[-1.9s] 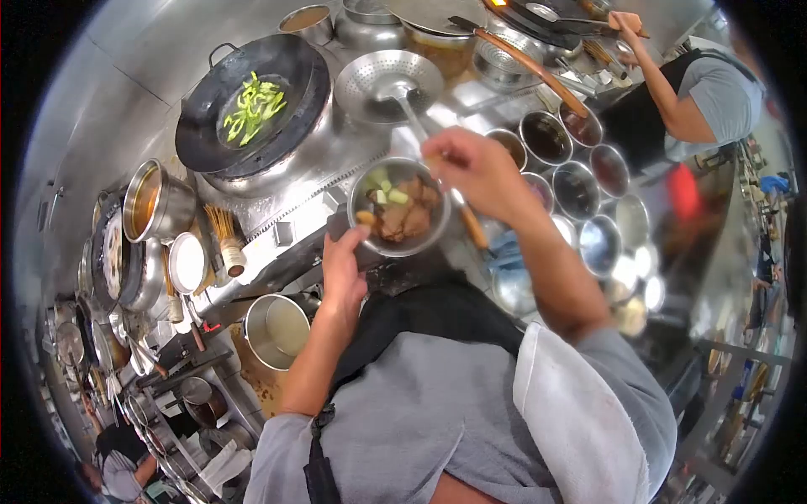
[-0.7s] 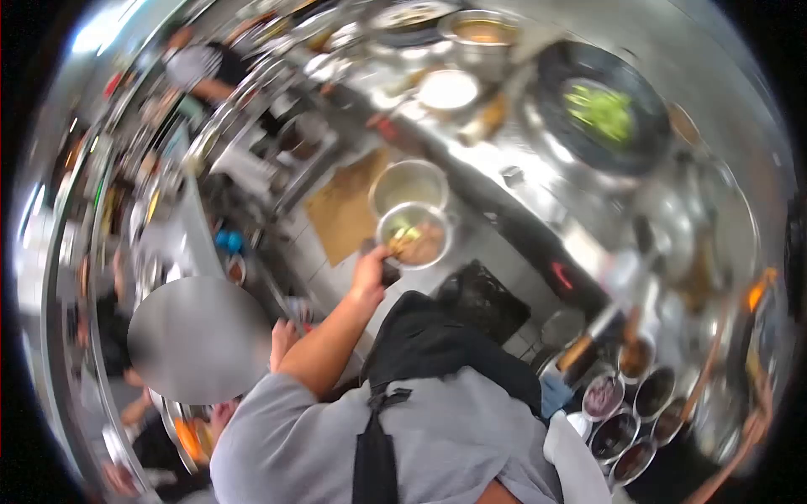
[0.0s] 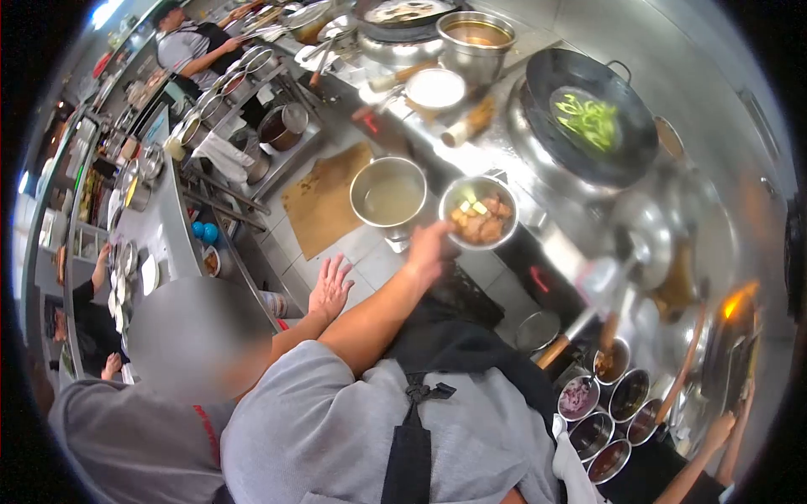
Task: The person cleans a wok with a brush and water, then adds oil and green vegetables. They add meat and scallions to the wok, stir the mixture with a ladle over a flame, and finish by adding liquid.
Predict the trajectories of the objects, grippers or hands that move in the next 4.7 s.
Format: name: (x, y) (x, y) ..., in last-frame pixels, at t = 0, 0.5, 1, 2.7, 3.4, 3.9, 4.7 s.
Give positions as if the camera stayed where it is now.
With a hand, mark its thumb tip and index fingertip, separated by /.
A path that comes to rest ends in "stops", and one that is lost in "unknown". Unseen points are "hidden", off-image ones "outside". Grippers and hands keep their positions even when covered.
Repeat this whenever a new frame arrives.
small steel bowl of meat and scallions: (479, 212) (492, 217) (461, 248) hidden hidden hidden hidden
small metal spoon: hidden hidden hidden hidden hidden (547, 473) (559, 486)
left hand: (447, 226)/(433, 220) (461, 229)/(450, 221) (425, 262)/(420, 249) (334, 257)/(333, 252) (346, 301)/(346, 294) (361, 316)/(361, 310) (381, 271)/(379, 265)
right hand: (682, 409)/(673, 413) (714, 427)/(707, 430) (715, 407)/(714, 412) (476, 461)/(487, 461) (553, 479)/(556, 473) (546, 492)/(548, 484) (711, 190)/(713, 190)

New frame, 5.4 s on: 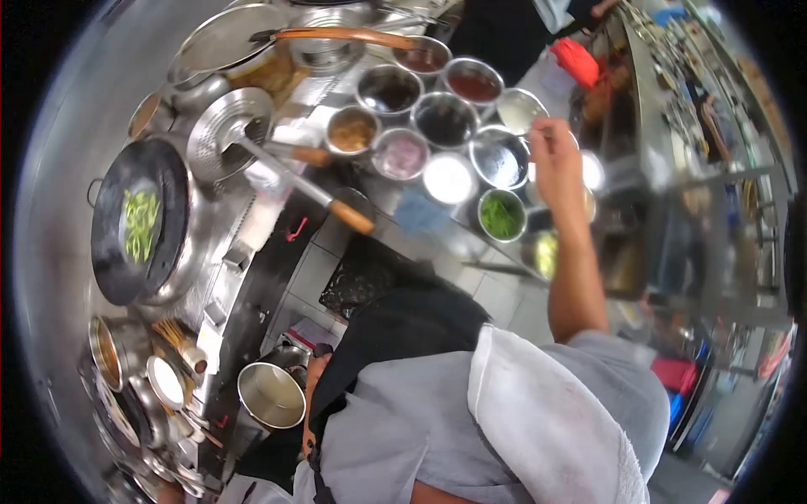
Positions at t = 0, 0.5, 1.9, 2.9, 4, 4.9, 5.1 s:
dark brown cloth: (322, 353) (323, 353) (153, 260) (143, 261) hidden (227, 305) (260, 303)
long steel ladle with wooden handle: (296, 179) (296, 179) (167, 202) (178, 208) (98, 303) (276, 165) (294, 170)
left hand: (337, 359)/(335, 356) (327, 348)/(315, 340) (168, 270)/(140, 253) (159, 269)/(132, 259) (163, 266)/(135, 258) (219, 302)/(225, 289) (254, 293)/(258, 287)
right hand: (529, 134)/(531, 128) (450, 178)/(453, 141) (209, 195)/(195, 180) (226, 237)/(210, 220) (104, 319)/(104, 318) (313, 205)/(300, 174) (273, 264)/(256, 239)

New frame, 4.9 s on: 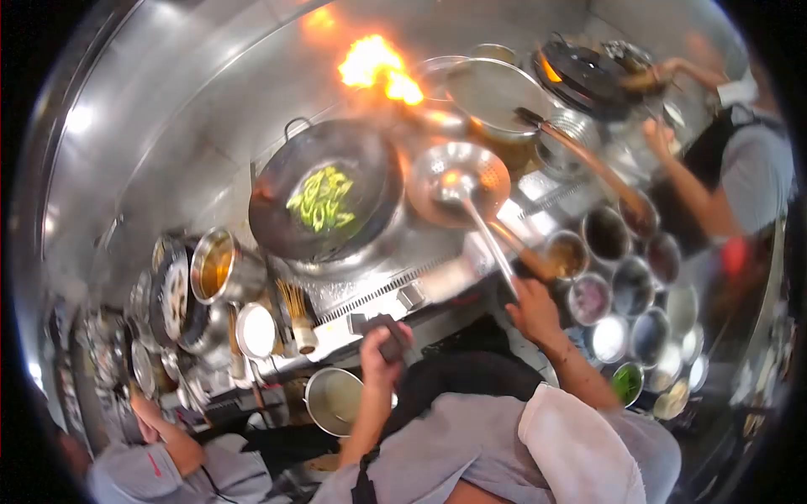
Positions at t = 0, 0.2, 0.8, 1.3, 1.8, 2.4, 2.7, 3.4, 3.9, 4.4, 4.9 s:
dark brown cloth: (388, 338) (416, 353) (435, 391) (418, 452) (413, 492) (519, 486) (528, 480) (497, 475) (474, 494) (465, 478) (450, 476)
long steel ladle with wooden handle: (492, 246) (503, 261) stops
left hand: (385, 332)/(394, 323) (419, 344)/(420, 338) (407, 398)/(406, 383) (414, 465)/(402, 430) (413, 502)/(400, 473) (502, 487)/(499, 466) (512, 499)/(505, 475) (481, 476)/(486, 454) (452, 489)/(451, 473) outside/(402, 493) outside/(391, 491)
right hand: (511, 308)/(517, 276) (461, 340)/(454, 307) (433, 393)/(420, 376) (422, 443)/(416, 431) (416, 486)/(408, 473) (541, 479)/(524, 470) (553, 453)/(543, 450) (496, 472)/(495, 460) (464, 488)/(467, 476) (517, 424)/(515, 422) (478, 415)/(471, 419)

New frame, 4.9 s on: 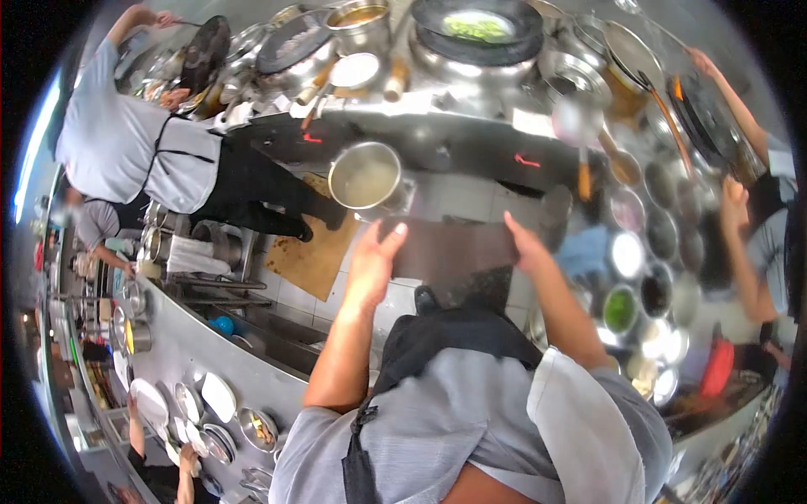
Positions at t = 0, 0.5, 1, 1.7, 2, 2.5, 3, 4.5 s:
dark brown cloth: (449, 249) (447, 151) (476, 147) (471, 276) (478, 260) (505, 248) (500, 237) (496, 258)
left hand: (394, 226)/(387, 218) (343, 165)/(344, 161) (360, 139)/(366, 139) (409, 250)/(413, 258) (409, 237)/(406, 235) (496, 228)/(505, 207) (501, 241)/(497, 230) (502, 273)/(494, 268)
right hand: (509, 211)/(494, 222) (559, 99)/(560, 109) (590, 107)/(592, 122) (537, 251)/(538, 264) (546, 235)/(541, 253) (518, 185)/(510, 197) (520, 204)/(507, 203) (493, 226)/(492, 231)

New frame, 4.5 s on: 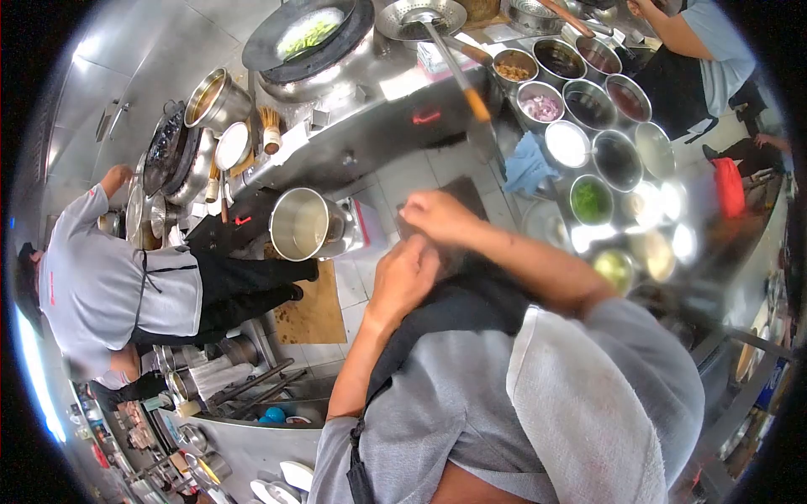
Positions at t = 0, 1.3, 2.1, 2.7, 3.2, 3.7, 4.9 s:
dark brown cloth: (422, 239) (402, 228) (396, 223) (389, 213) (395, 214) (404, 221) (414, 264)
left hand: (432, 252)/(423, 250) (379, 210)/(383, 205) (388, 219)/(353, 192) (396, 222)/(364, 184) (406, 230)/(373, 180) (392, 242)/(379, 177) (442, 276)/(434, 259)
right hand: (403, 212)/(409, 214) (409, 227)/(404, 218) (413, 213)/(404, 195) (399, 214)/(388, 182) (404, 222)/(391, 184) (416, 224)/(409, 196) (419, 273)/(404, 257)

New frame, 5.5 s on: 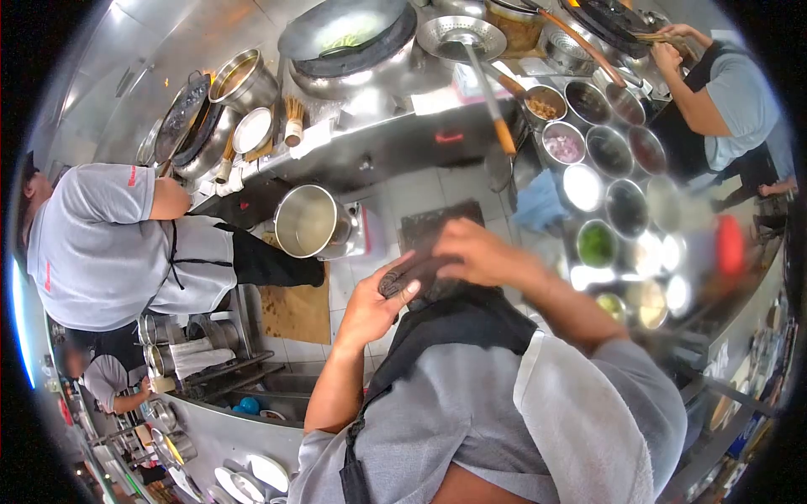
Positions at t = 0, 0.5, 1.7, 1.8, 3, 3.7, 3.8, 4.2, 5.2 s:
dark brown cloth: (414, 271) (398, 259) (396, 263) (397, 257) (408, 243) (419, 273) (414, 270) (416, 276) (417, 280)
left hand: (418, 282)/(409, 255) (402, 249)/(403, 223) (408, 249)/(410, 231) (406, 251)/(407, 232) (447, 293)/(448, 266) (414, 285)/(424, 253) (413, 281)/(420, 251) (414, 282)/(421, 253) (414, 289)/(422, 264)
right hand: (444, 276)/(437, 255) (431, 292)/(427, 272) (405, 301)/(403, 284) (408, 304)/(417, 294) (409, 262)/(389, 242) (421, 304)/(417, 280) (422, 303)/(422, 280) (419, 304)/(425, 282) (429, 290)/(434, 281)

